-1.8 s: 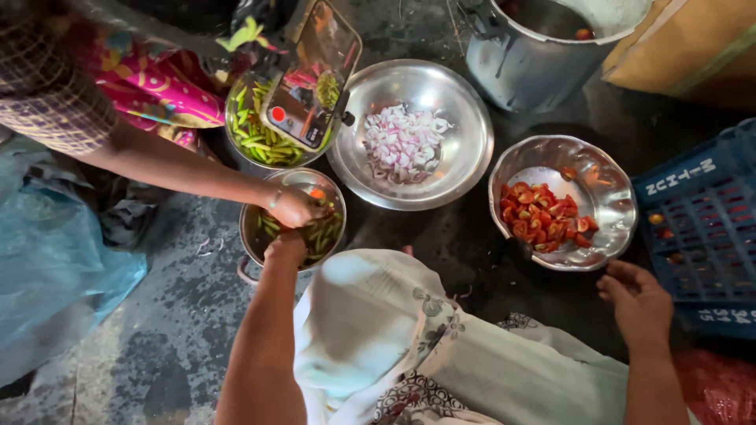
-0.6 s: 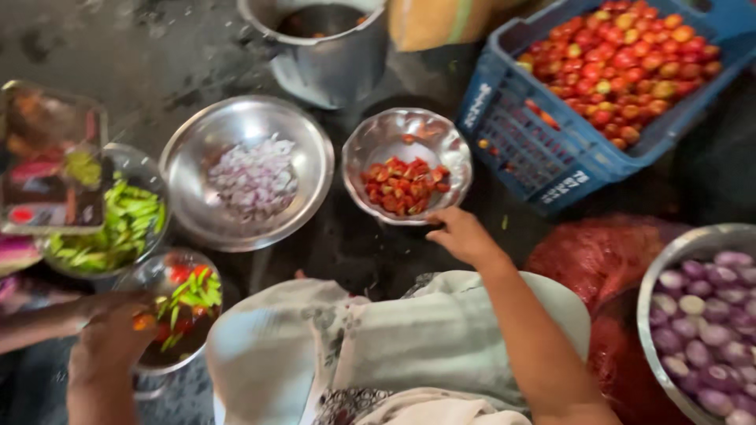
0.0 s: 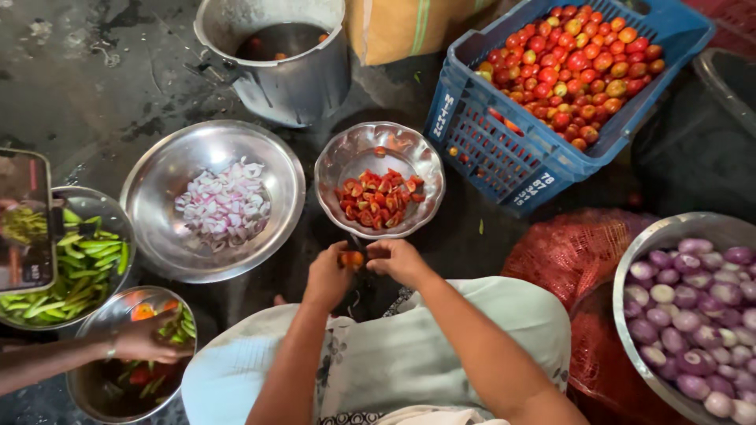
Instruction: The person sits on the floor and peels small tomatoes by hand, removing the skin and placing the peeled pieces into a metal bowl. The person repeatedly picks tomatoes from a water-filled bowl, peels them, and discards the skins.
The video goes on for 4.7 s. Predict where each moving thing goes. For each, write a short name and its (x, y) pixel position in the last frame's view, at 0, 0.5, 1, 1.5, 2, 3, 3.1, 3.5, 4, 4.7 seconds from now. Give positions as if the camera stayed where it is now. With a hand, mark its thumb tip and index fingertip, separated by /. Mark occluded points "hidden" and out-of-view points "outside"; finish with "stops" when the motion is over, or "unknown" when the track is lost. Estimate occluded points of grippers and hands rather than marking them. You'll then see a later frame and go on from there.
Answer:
small orange-red tomato: (351, 259) (359, 249) (352, 244) (332, 245) (352, 251) (352, 247) (353, 247) (351, 249) (346, 225) (350, 259)
left hand: (351, 264)/(345, 244) (354, 263)/(347, 242) (351, 248)/(350, 238) (331, 246)/(328, 228) (350, 255)/(349, 245) (349, 249)/(349, 242) (350, 254)/(350, 244) (350, 253)/(349, 244) (337, 226)/(337, 220) (355, 270)/(349, 253)
right hand: (370, 262)/(366, 250) (369, 258)/(358, 240) (360, 245)/(353, 240) (367, 240)/(360, 223) (364, 247)/(358, 242) (357, 239)/(351, 233) (358, 247)/(352, 239) (361, 246)/(355, 237) (355, 227)/(352, 216) (360, 263)/(356, 254)

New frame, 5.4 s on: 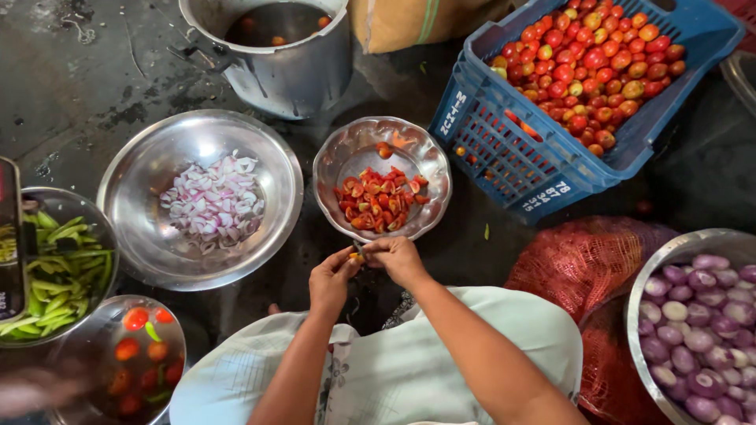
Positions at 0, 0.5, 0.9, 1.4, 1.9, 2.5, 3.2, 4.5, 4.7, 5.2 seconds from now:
small orange-red tomato: (356, 256) (359, 260) (359, 260) (349, 229) hidden hidden hidden hidden hidden hidden
small red tomato: hidden hidden hidden hidden hidden hidden (25, 357) (359, 266) (364, 266) (366, 266)
left hand: (354, 260)/(352, 249) (358, 267)/(358, 255) (358, 265)/(355, 256) (346, 236)/(346, 226) (234, 271)/(227, 260) (165, 321)/(149, 304) (52, 363)/(13, 351) (360, 282)/(346, 253) (367, 282)/(357, 257) (364, 279)/(357, 255)
right hand: (369, 253)/(361, 249) (370, 267)/(364, 256) (371, 263)/(365, 251) (363, 232)/(359, 224) (462, 204)/(462, 190) (428, 233)/(425, 222) (427, 234)/(423, 223) (365, 276)/(358, 258) (373, 278)/(364, 255) (377, 276)/(368, 254)

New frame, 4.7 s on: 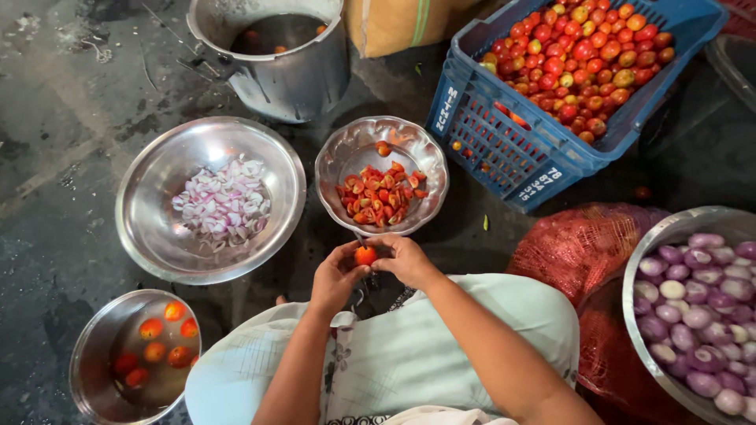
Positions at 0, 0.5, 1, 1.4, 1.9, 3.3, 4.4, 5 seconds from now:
small red tomato: (365, 254) (367, 253) (363, 248) (337, 223) (366, 255) (362, 249) (341, 255) (362, 252)
left hand: (368, 269)/(359, 245) (365, 264)/(358, 242) (362, 260)/(356, 243) (340, 233)/(338, 221) (369, 261)/(365, 255) (362, 255)/(360, 244) (344, 259)/(340, 236) (363, 261)/(355, 244)
right hand: (374, 265)/(365, 243) (378, 263)/(368, 241) (374, 252)/(363, 235) (364, 218)/(360, 206) (368, 263)/(364, 242) (370, 256)/(363, 242) (386, 251)/(383, 243) (373, 257)/(366, 246)

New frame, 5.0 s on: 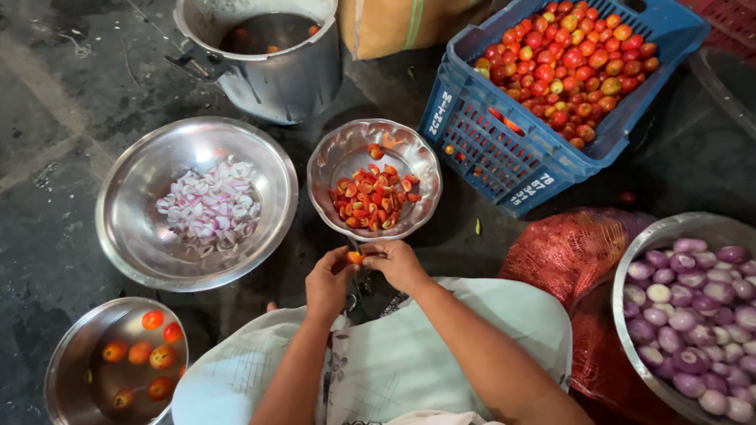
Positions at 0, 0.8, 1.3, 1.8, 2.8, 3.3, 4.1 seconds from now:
small red tomato: hidden hidden hidden hidden hidden (16, 372) (352, 261)
left hand: (355, 267)/(347, 250) (348, 271)/(345, 256) (350, 261)/(347, 250) (348, 192)/(342, 162) (173, 353)/(162, 339) (10, 382)/(15, 366) (357, 273)/(346, 256)
right hand: (366, 262)/(358, 252) (357, 270)/(353, 259) (362, 260)/(359, 251) (401, 190)/(406, 162) (430, 214)/(430, 197) (425, 226)/(423, 209) (371, 268)/(367, 251)

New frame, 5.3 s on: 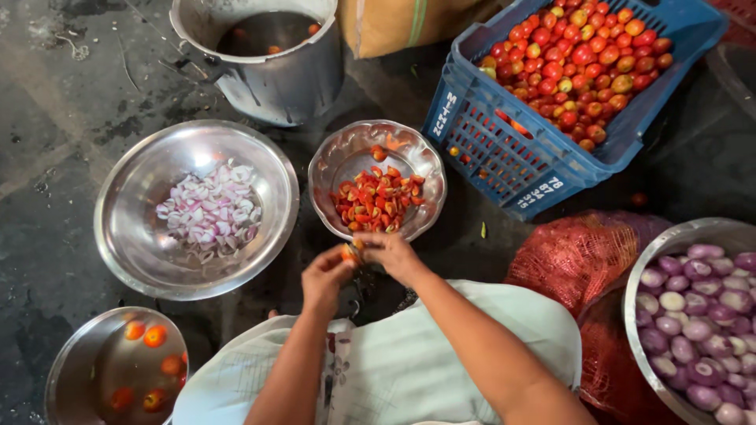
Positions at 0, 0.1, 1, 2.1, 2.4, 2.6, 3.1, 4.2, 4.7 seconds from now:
small red tomato: (352, 251) (327, 233) (354, 265) (349, 263) (359, 263) (360, 261) (339, 237) (356, 265) (351, 262)
left hand: (352, 261)/(346, 248) (332, 243)/(326, 229) (355, 272)/(349, 258) (351, 268)/(347, 258) (355, 273)/(353, 260) (355, 271)/(353, 259) (341, 244)/(339, 235) (357, 275)/(350, 260) (351, 267)/(348, 255)
right hand: (361, 253)/(353, 238) (361, 230)/(357, 215) (369, 269)/(365, 257) (366, 275)/(357, 255) (366, 269)/(359, 255) (367, 268)/(360, 257) (358, 234)/(355, 220) (367, 271)/(362, 260) (360, 265)/(354, 258)

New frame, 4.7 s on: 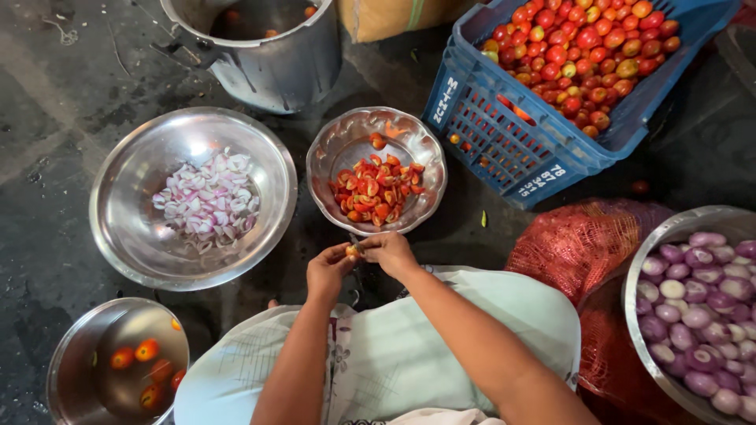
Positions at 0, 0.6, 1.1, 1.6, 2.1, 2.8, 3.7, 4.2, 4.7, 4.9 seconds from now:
small red tomato: hidden hidden hidden hidden hidden (42, 371) (146, 277) (349, 259) (357, 253) (354, 249)
left hand: (353, 256)/(349, 244) (356, 260)/(353, 245) (353, 256)/(351, 247) (307, 196)/(292, 168) (167, 362)/(158, 349) (58, 384)/(22, 380) (184, 269)/(164, 256) (348, 270)/(344, 250) (357, 263)/(354, 248) (354, 252)/(356, 247)
right hand: (362, 253)/(355, 246) (365, 261)/(359, 246) (366, 255)/(360, 245) (403, 186)/(410, 155) (434, 199)/(437, 178) (440, 207)/(443, 185) (375, 269)/(374, 251) (363, 266)/(357, 248) (368, 258)/(360, 241) (363, 246)/(356, 239)

